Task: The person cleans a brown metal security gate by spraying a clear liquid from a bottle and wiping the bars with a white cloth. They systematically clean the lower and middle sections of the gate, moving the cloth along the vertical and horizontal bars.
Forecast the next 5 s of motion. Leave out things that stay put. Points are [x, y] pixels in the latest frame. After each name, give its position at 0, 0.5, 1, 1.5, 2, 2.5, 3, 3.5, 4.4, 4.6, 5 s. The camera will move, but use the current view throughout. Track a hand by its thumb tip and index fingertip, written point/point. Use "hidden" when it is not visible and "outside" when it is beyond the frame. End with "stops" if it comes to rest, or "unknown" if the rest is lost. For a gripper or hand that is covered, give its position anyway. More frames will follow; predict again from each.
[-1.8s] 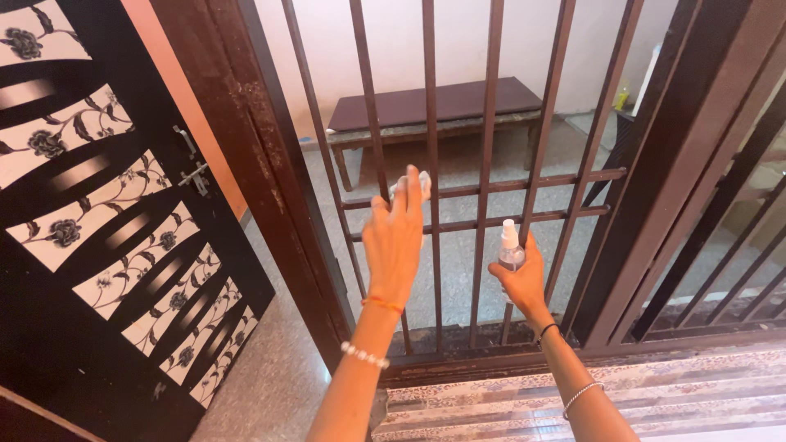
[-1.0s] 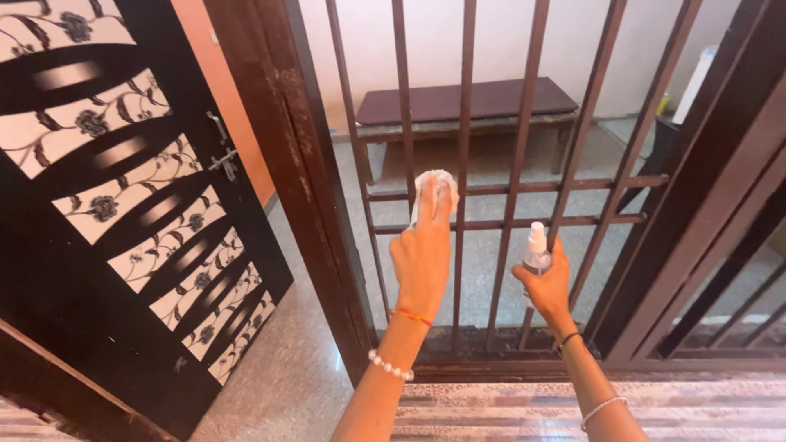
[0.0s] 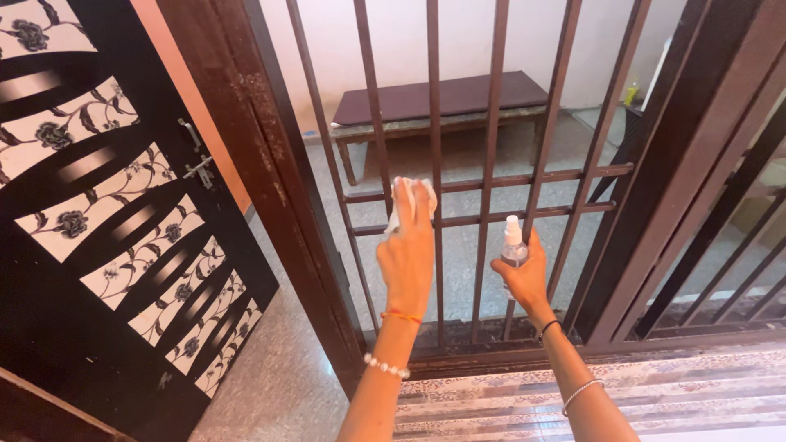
white cloth: [413, 201] [467, 183] [466, 188] [465, 186] [460, 199] [449, 217] [472, 222] [463, 222] [404, 231] [405, 258] [380, 244]
left hand: [411, 221]/[413, 184] [470, 202]/[477, 167] [473, 206]/[473, 180] [470, 213]/[458, 173] [464, 232]/[454, 191] [455, 246]/[447, 204] [474, 257]/[470, 211] [463, 252]/[463, 212] [413, 258]/[409, 218] [403, 281]/[405, 248] [378, 248]/[377, 221]

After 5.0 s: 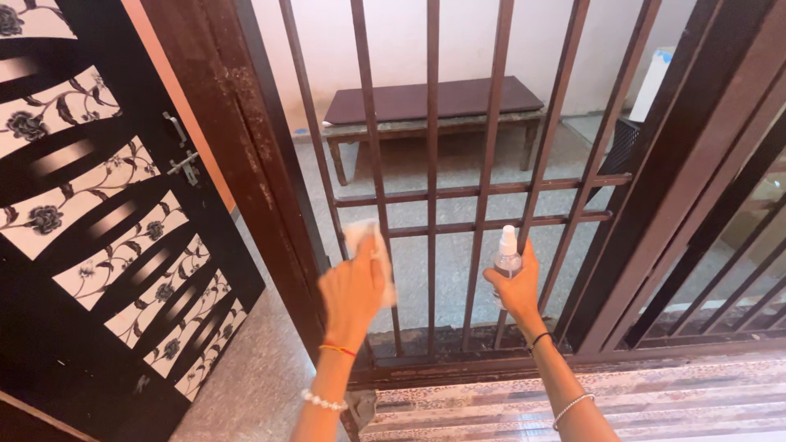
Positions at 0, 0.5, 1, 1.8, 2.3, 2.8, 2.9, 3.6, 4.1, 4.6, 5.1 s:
white cloth: [370, 252] [361, 215] [369, 225] [391, 213] [468, 203] [445, 195] [437, 209] [453, 243] [403, 253] [389, 250] [346, 246]
left hand: [368, 255]/[367, 228] [368, 219]/[362, 187] [363, 228]/[355, 195] [401, 225]/[389, 188] [479, 216]/[468, 175] [446, 220]/[447, 186] [435, 234]/[437, 194] [461, 256]/[460, 218] [407, 272]/[407, 234] [386, 278]/[387, 237] [345, 272]/[349, 235]

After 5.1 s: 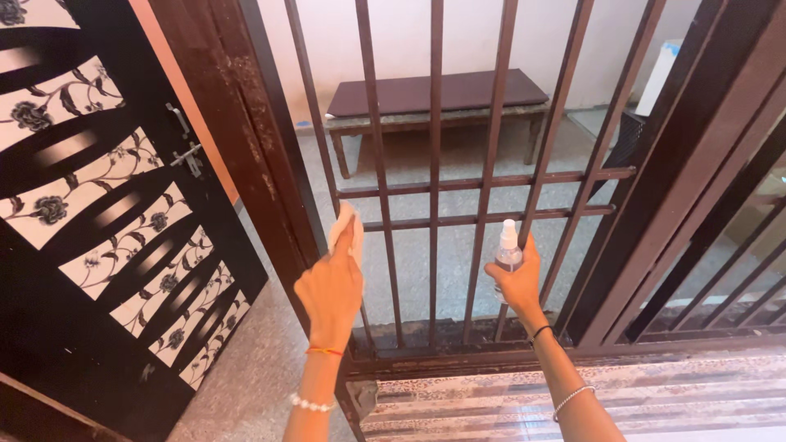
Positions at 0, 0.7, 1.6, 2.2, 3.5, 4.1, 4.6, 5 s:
white cloth: [348, 232] [347, 200] [446, 191] [450, 177] [478, 197] [499, 178] [506, 186] [491, 211]
clear spray bottle with white nozzle: [508, 250] [509, 248] [507, 250] [507, 251] [616, 205] [622, 215] [615, 223] [610, 223]
left hand: [346, 258]/[351, 221] [348, 226]/[343, 185] [457, 217]/[453, 184] [454, 202]/[448, 168] [491, 232]/[487, 185] [491, 203]/[496, 174] [510, 221]/[502, 173] [487, 237]/[489, 194]
right hand: [488, 264]/[505, 236] [488, 263]/[504, 233] [486, 264]/[505, 234] [488, 263]/[505, 234] [595, 218]/[600, 187] [597, 227]/[617, 186] [591, 237]/[612, 196] [594, 240]/[607, 191]

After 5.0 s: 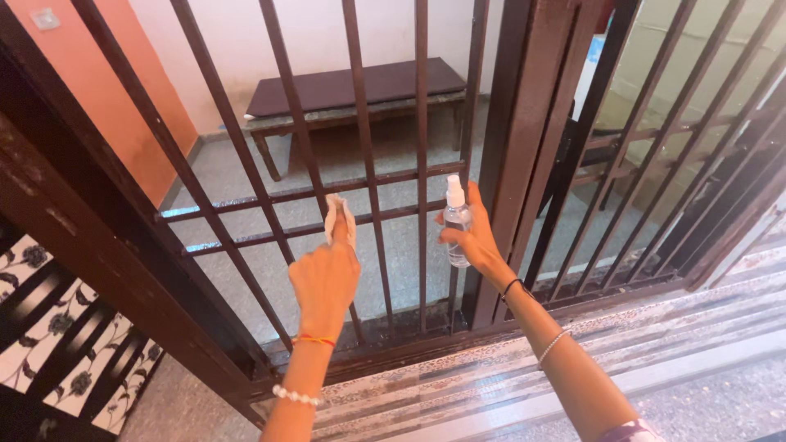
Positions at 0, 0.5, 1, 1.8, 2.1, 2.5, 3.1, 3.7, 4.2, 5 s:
white cloth: [339, 221] [347, 222] [343, 236] [341, 239] [344, 236] [339, 239] [340, 221] [349, 221] [349, 226] [398, 210]
clear spray bottle with white nozzle: [457, 220] [472, 214] [374, 239] [348, 234] [349, 240] [348, 235] [374, 235] [492, 222] [464, 217] [458, 215]
left hand: [339, 247]/[334, 204] [361, 252]/[346, 210] [350, 260]/[345, 215] [265, 354]/[243, 315] [260, 359]/[239, 322] [271, 340]/[257, 310] [361, 266]/[345, 218] [344, 261]/[353, 215] [355, 240]/[350, 215] [394, 250]/[392, 208]
right hand: [443, 237]/[452, 189] [451, 228]/[475, 187] [353, 260]/[362, 231] [344, 245]/[353, 205] [343, 252]/[352, 208] [344, 249]/[349, 209] [359, 254]/[359, 223] [470, 225]/[499, 175] [443, 226]/[450, 196] [439, 224]/[453, 193]

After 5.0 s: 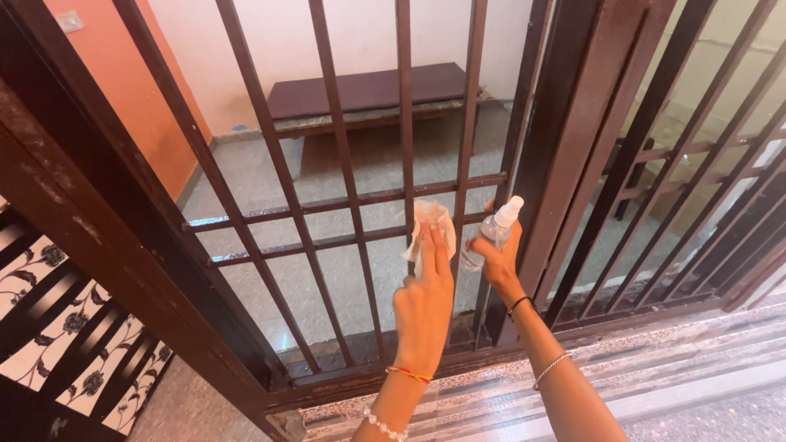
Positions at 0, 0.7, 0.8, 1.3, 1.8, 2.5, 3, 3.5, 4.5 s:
white cloth: [431, 228] [434, 226] [434, 226] [447, 232] [449, 189] [440, 191] [447, 184] [444, 236] [388, 196]
left hand: [425, 271]/[425, 226] [438, 246]/[435, 207] [442, 239]/[440, 216] [446, 254]/[450, 230] [448, 209]/[443, 176] [429, 229]/[431, 177] [448, 198]/[440, 178] [442, 262]/[441, 213] [384, 231]/[378, 197]

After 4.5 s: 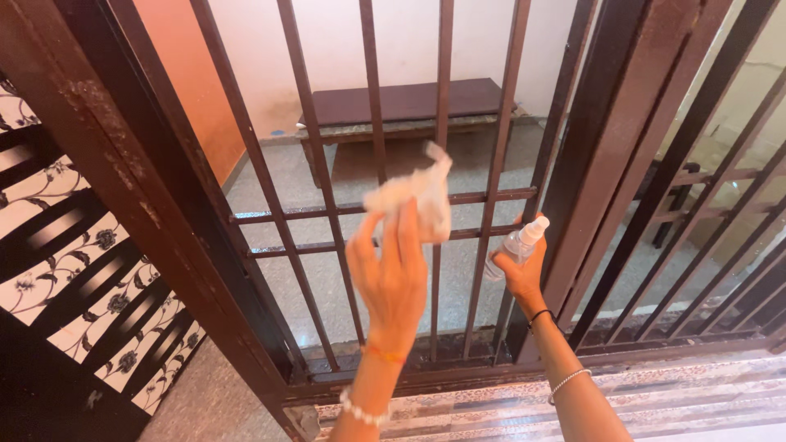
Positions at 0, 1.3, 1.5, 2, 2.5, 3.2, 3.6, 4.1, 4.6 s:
white cloth: [418, 199] [412, 204] [414, 239] [418, 235] [429, 255] [423, 245] [379, 282] [391, 252] [368, 236]
left hand: [412, 231]/[409, 199] [405, 238]/[406, 190] [395, 270]/[403, 229] [425, 264]/[420, 229] [440, 268]/[429, 243] [420, 277]/[421, 237] [367, 310]/[370, 280] [406, 257]/[388, 250] [368, 284]/[367, 230]

